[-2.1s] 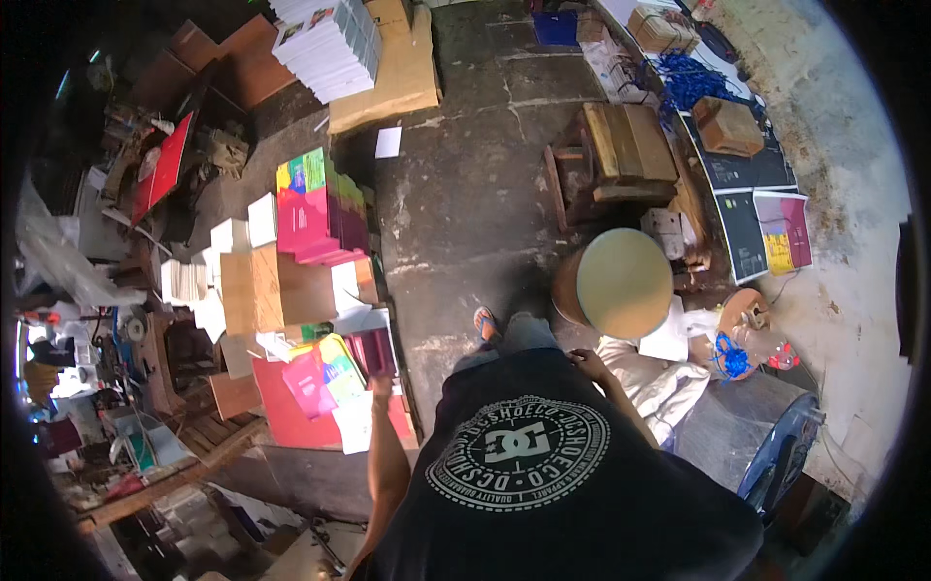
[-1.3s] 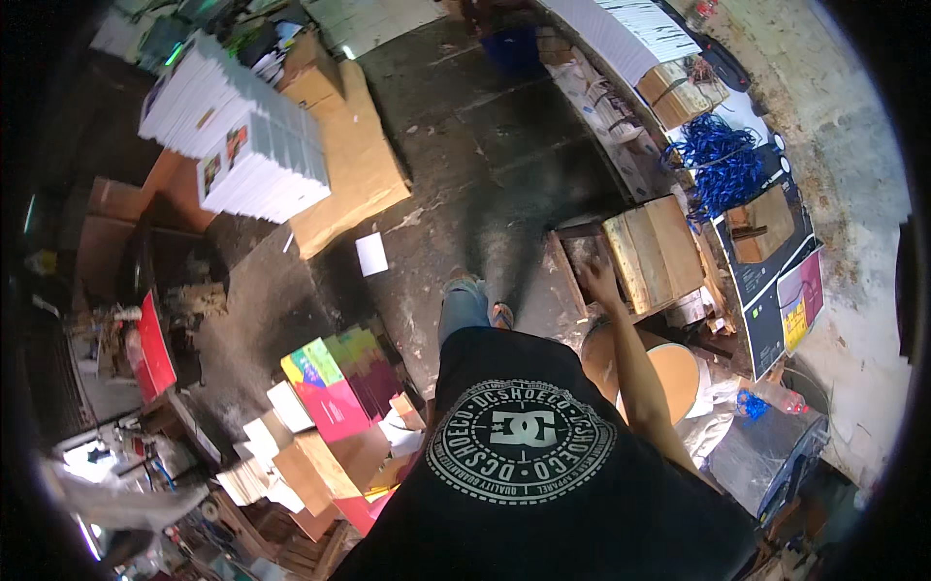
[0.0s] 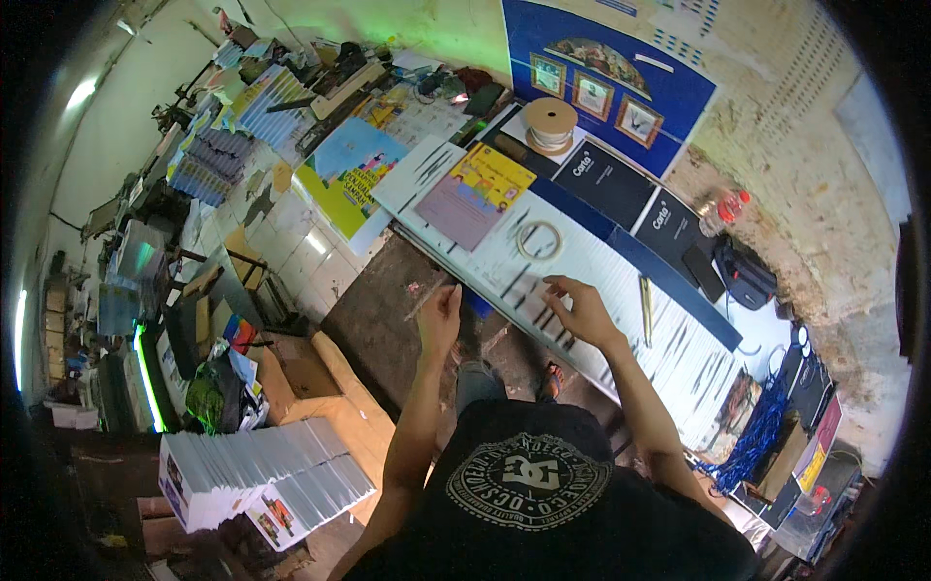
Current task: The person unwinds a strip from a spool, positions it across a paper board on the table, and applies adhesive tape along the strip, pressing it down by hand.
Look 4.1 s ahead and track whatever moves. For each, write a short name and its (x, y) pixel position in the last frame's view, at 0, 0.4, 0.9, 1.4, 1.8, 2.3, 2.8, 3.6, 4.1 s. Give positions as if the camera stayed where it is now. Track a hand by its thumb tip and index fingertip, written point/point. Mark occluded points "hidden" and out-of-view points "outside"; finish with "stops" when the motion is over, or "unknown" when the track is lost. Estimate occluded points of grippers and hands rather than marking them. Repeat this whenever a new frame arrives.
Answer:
yellow and mauve booklet: (474, 196) (477, 193) (459, 163) (342, 161) stops
cardboard spool of white strip: (548, 126) (548, 126) (548, 126) (552, 126) (569, 139) (573, 61) (605, 137) (688, 186) (696, 208)
long white strip: hidden hidden hidden hidden hidden hidden hidden (612, 207) (691, 233)
left hand: (460, 289)/(457, 293) (472, 222)/(440, 191) (447, 185)/(441, 183) (318, 180)/(326, 183) (317, 180)/(309, 178) (445, 89)/(450, 67) (507, 117)/(529, 124) (577, 208)/(580, 202) (679, 239)/(676, 224)
right hand: (549, 298)/(549, 282) (504, 224)/(509, 217) (452, 193)/(459, 187) (537, 127)/(551, 103) (551, 132)/(574, 110) (599, 20)/(593, 39) (661, 152)/(633, 108) (745, 232)/(736, 204) (723, 252)/(767, 252)

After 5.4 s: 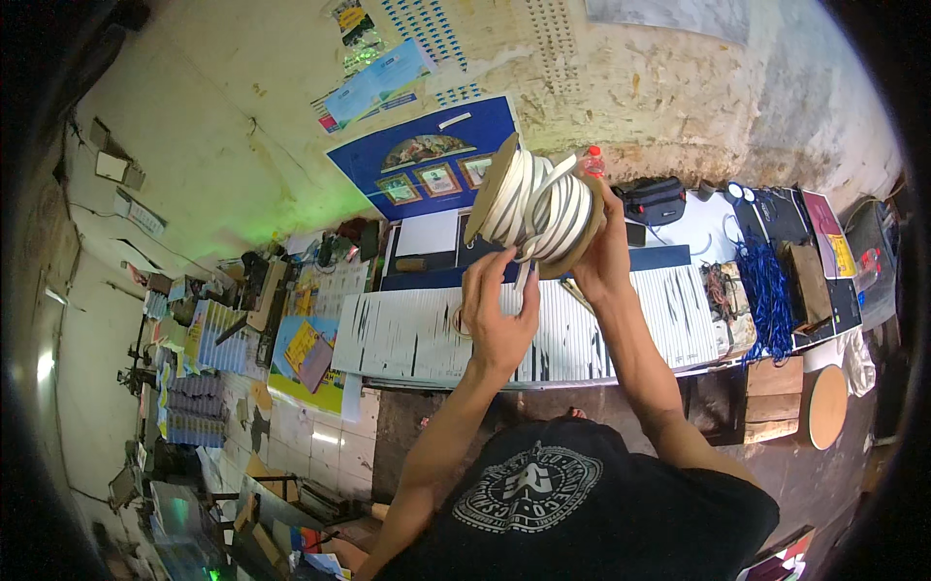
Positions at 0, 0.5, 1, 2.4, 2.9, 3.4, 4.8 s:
cardboard spool of white strip: (534, 206) (525, 220) (518, 234) (524, 232) (512, 222) (536, 279) (248, 267)
long white strip: (524, 269) (496, 253) (485, 285) (545, 304) (506, 287) (282, 365) (268, 308)
left hand: (526, 273)/(515, 250) (497, 270)/(489, 276) (487, 297)/(467, 284) (452, 321)/(432, 314) (482, 358)/(481, 362) (258, 390)/(248, 376) (279, 362)/(289, 356)
right hand: (610, 185)/(561, 180) (590, 204)/(581, 195) (568, 218)/(581, 197) (589, 200)/(570, 186) (555, 198)/(582, 173) (595, 188)/(543, 186) (281, 269)/(258, 215)

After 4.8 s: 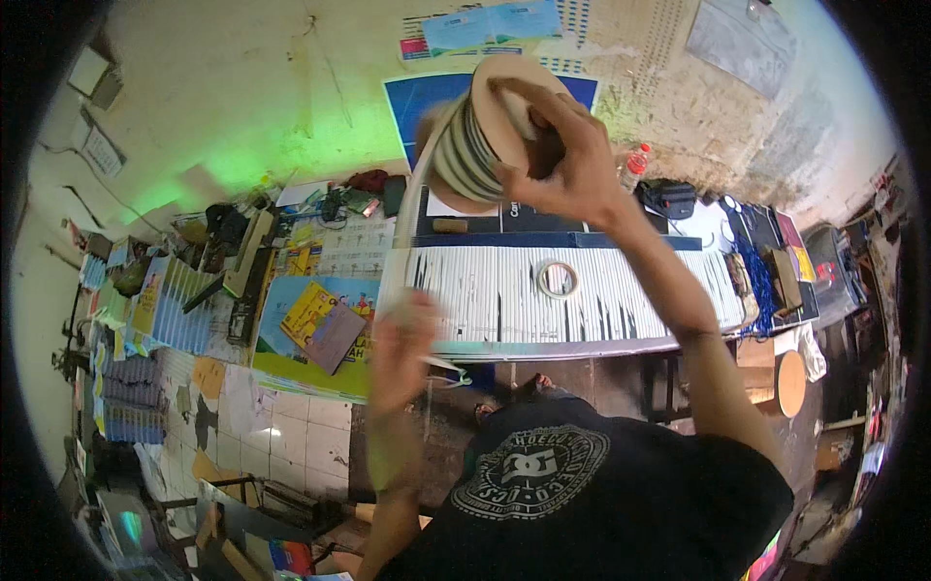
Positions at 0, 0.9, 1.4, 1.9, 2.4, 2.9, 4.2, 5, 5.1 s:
cardboard spool of white strip: (487, 138) (578, 177) (580, 197) stops
long white strip: (403, 232) (429, 318) (449, 353) (547, 282) (584, 229) (579, 316) (552, 318) (525, 324) (552, 319)
roll of white adhesive tape: (556, 279) (556, 279) (556, 279) (556, 279) (556, 279) (556, 279) (604, 322) (644, 315) (688, 317)
left hand: (422, 318)/(430, 309) (262, 536)/(244, 517) unknown
right hand: (509, 162)/(514, 78) (559, 174)/(562, 135) (565, 209)/(567, 184) (624, 247)/(592, 269) (718, 194)/(728, 201) (720, 288)/(721, 272) (579, 301)/(573, 297) (614, 319)/(621, 318) (664, 319)/(669, 318)

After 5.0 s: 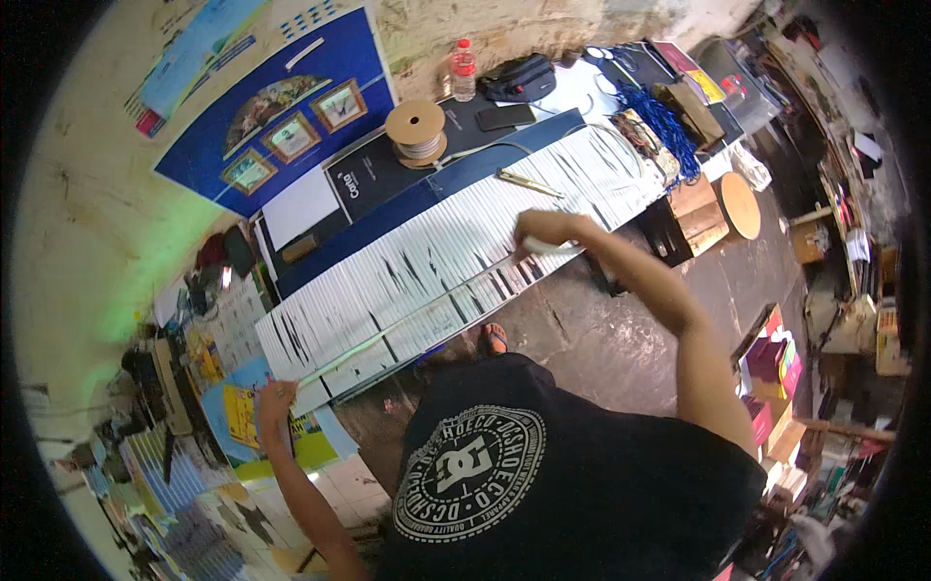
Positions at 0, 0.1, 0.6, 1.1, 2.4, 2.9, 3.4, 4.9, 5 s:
long white strip: (422, 311) (449, 289) (485, 270) (464, 280) (435, 270) (460, 282) (295, 359) (337, 252) (324, 270)
roll of white adhesive tape: (550, 244) (607, 219) (670, 180) (668, 180) (653, 145) (375, 345) (431, 313) (608, 92) (578, 73)
left hand: (290, 384)/(293, 388) (289, 373)/(289, 380) (272, 380)/(272, 394) (295, 371)/(289, 377) (222, 357)/(223, 352) (292, 344)/(297, 347) (210, 393)/(227, 399) (198, 459)/(205, 455) (213, 487)/(219, 486)
right hand: (516, 261)/(526, 253) (579, 229)/(585, 225) (645, 181)/(656, 185) (651, 164)/(650, 177) (635, 121)/(636, 114) (304, 366)/(305, 351) (359, 335)/(374, 323) (533, 44)/(561, 67) (510, 32)/(542, 53)

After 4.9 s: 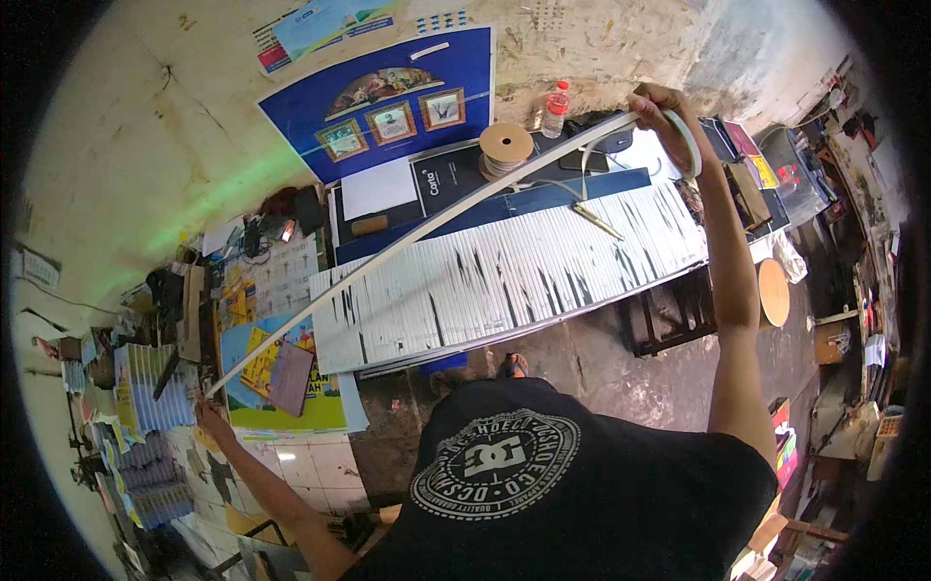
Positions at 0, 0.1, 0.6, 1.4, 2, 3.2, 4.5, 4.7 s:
long white strip: (429, 225) (411, 239) (414, 256) (476, 297) (456, 285) (456, 285) (470, 293) (428, 298)
roll of white adhesive tape: (679, 144) (661, 126) (723, 140) (732, 205) (463, 238) (448, 288) (406, 336) (400, 353)
left hand: (195, 402)/(204, 400) (200, 434)/(207, 436) (218, 369)/(225, 371) (321, 334)/(296, 338) (398, 293)/(393, 255) (436, 293)/(427, 295) (340, 366)/(336, 355) (339, 357)/(328, 344)
right hand: (630, 97)/(645, 119) (614, 83)/(632, 105) (707, 125)/(716, 140) (708, 197)/(713, 199) (487, 217)/(474, 200) (452, 322)/(437, 268) (398, 336)/(398, 331) (380, 333)/(387, 336)

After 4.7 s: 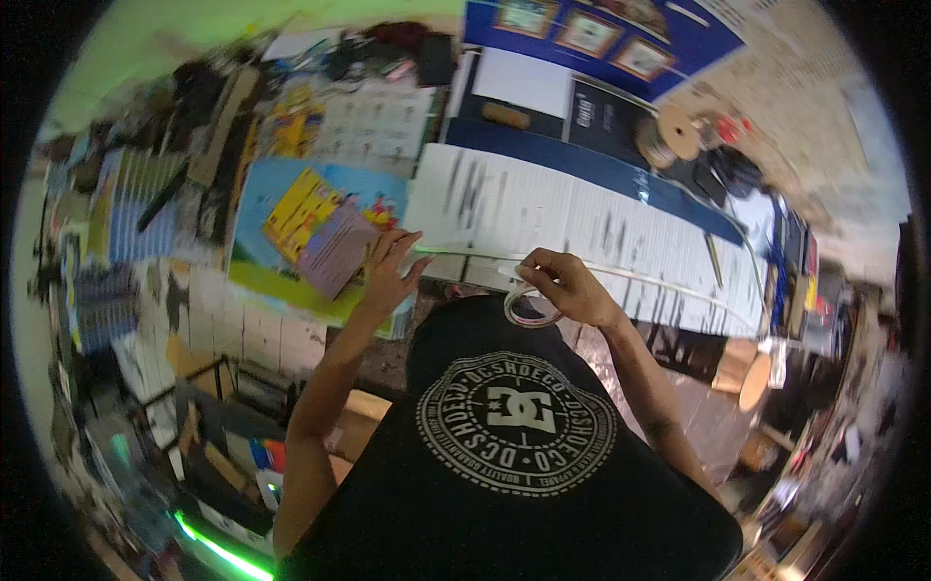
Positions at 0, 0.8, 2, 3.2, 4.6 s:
long white strip: (596, 267) (498, 261) (531, 262) (573, 263) (579, 262)
roll of white adhesive tape: (534, 305) (527, 283) (460, 284) (514, 272) (547, 307)
left hand: (426, 255)/(420, 236) (424, 261)/(424, 246) (412, 279)/(384, 250) (425, 292)/(425, 256) (435, 291)/(430, 254)
right hand: (523, 272)/(523, 275) (526, 253)/(525, 260) (436, 251)/(440, 248) (483, 249)/(487, 246) (514, 268)/(520, 268)

